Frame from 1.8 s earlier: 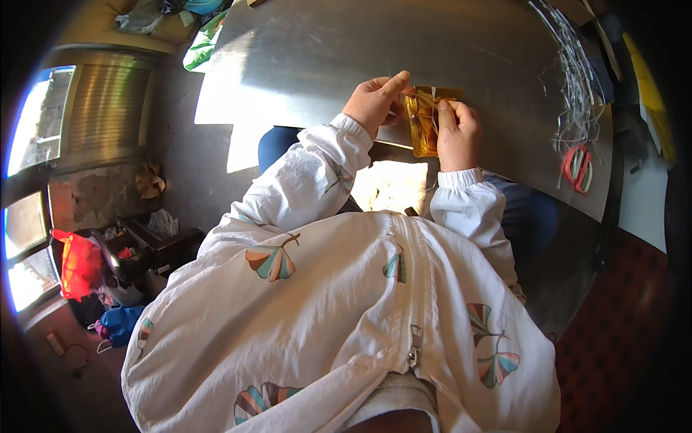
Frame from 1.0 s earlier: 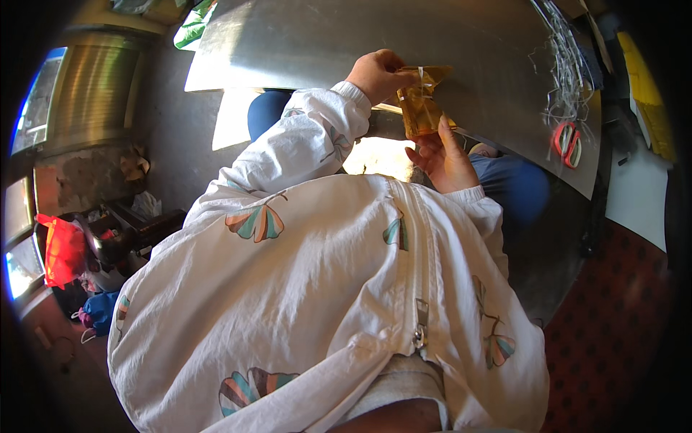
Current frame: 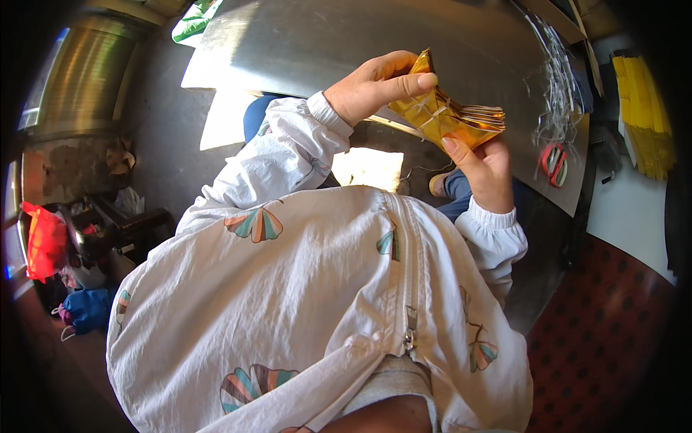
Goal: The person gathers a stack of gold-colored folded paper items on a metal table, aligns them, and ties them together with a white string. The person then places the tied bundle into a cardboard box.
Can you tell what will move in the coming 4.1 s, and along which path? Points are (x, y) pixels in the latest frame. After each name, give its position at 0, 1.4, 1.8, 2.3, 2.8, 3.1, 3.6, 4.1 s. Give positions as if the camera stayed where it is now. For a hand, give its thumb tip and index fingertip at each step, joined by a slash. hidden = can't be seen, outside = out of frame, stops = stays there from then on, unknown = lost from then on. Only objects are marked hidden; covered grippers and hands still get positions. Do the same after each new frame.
tied bundle of folded gold paper: (443, 111) (422, 84) (422, 84) (424, 83) (435, 72) (448, 72) (489, 62) (477, 56)
left hand: (431, 77)/(433, 78) (419, 80)/(401, 60) (421, 73)/(408, 53) (427, 72)/(408, 65) (418, 70)/(420, 61) (417, 68)/(431, 61) (463, 94)/(459, 43) (453, 79)/(441, 43)
right hand: (447, 138)/(451, 120) (423, 103)/(440, 77) (432, 81)/(445, 72) (435, 78)/(438, 79) (461, 71)/(452, 59) (490, 83)/(467, 69) (511, 87)/(483, 67) (508, 82)/(479, 64)

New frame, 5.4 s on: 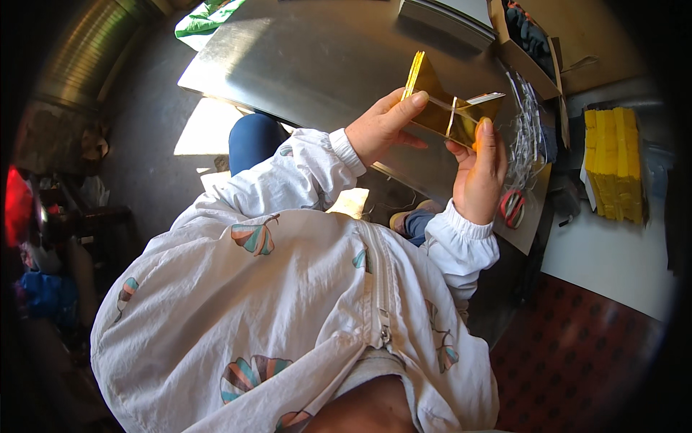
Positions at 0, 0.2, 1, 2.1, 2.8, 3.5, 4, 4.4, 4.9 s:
tied bundle of folded gold paper: (448, 110) (450, 111) (447, 118) (468, 149) (450, 145) (442, 140) (444, 138) (444, 138) (437, 135)
left hand: (417, 90)/(436, 100) (421, 94)/(438, 99) (424, 95)/(430, 105) (451, 168)/(434, 109) (435, 166)/(427, 109) (431, 159)/(418, 110) (426, 164)/(421, 104) (424, 161)/(422, 103) (418, 157)/(415, 99)
right hand: (493, 124)/(478, 114) (495, 128)/(479, 118) (487, 134)/(470, 123) (506, 169)/(490, 157) (484, 155)/(471, 147) (477, 150)/(464, 143) (480, 147)/(465, 142) (481, 147)/(466, 141) (473, 142)/(460, 136)

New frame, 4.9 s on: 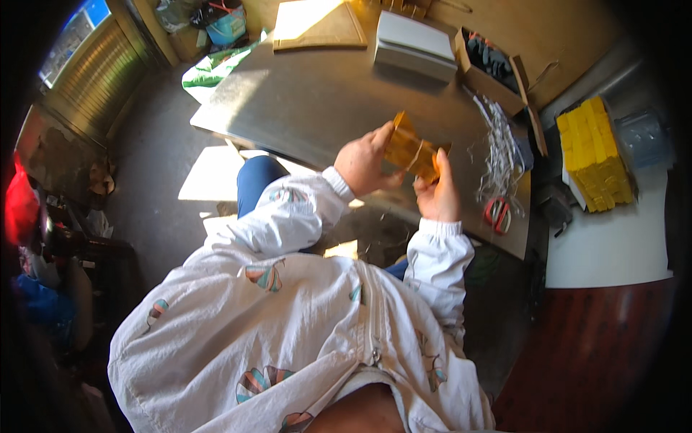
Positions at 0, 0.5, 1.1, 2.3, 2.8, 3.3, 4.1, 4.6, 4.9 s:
tied bundle of folded gold paper: (412, 152) (413, 106) (418, 37) outside (409, 7) (424, 0) (417, 9) stops
left hand: (398, 173)/(389, 124) (401, 90)/(403, 101) (414, 29)/(409, 42) (349, 57)/(341, 44) stops
right hand: (444, 153)/(433, 151) (440, 111)/(430, 113) (436, 43)/(430, 49) (450, 6)/(448, 9) (416, 23)/(421, 16) (436, 12)/(439, 16) (431, 13)/(432, 22) (433, 9)/(433, 21) (439, 4)/(438, 9)

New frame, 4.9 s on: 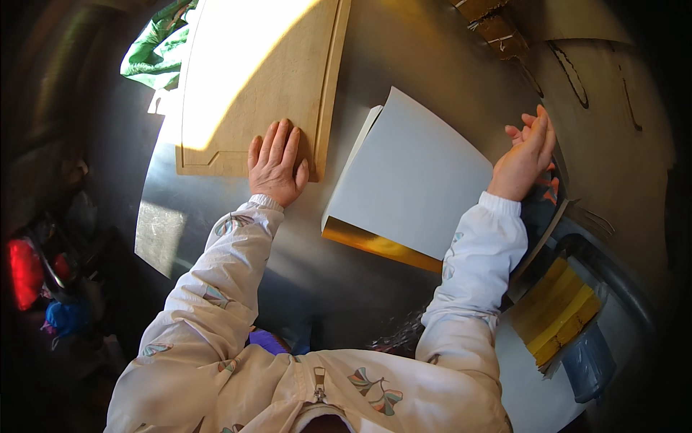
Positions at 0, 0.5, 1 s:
left hand: (299, 163)/(295, 128) (310, 148)/(294, 114) (247, 184)/(247, 165)
right hand: (536, 125)/(530, 115) (306, 299)/(316, 287) (306, 301)/(319, 290)

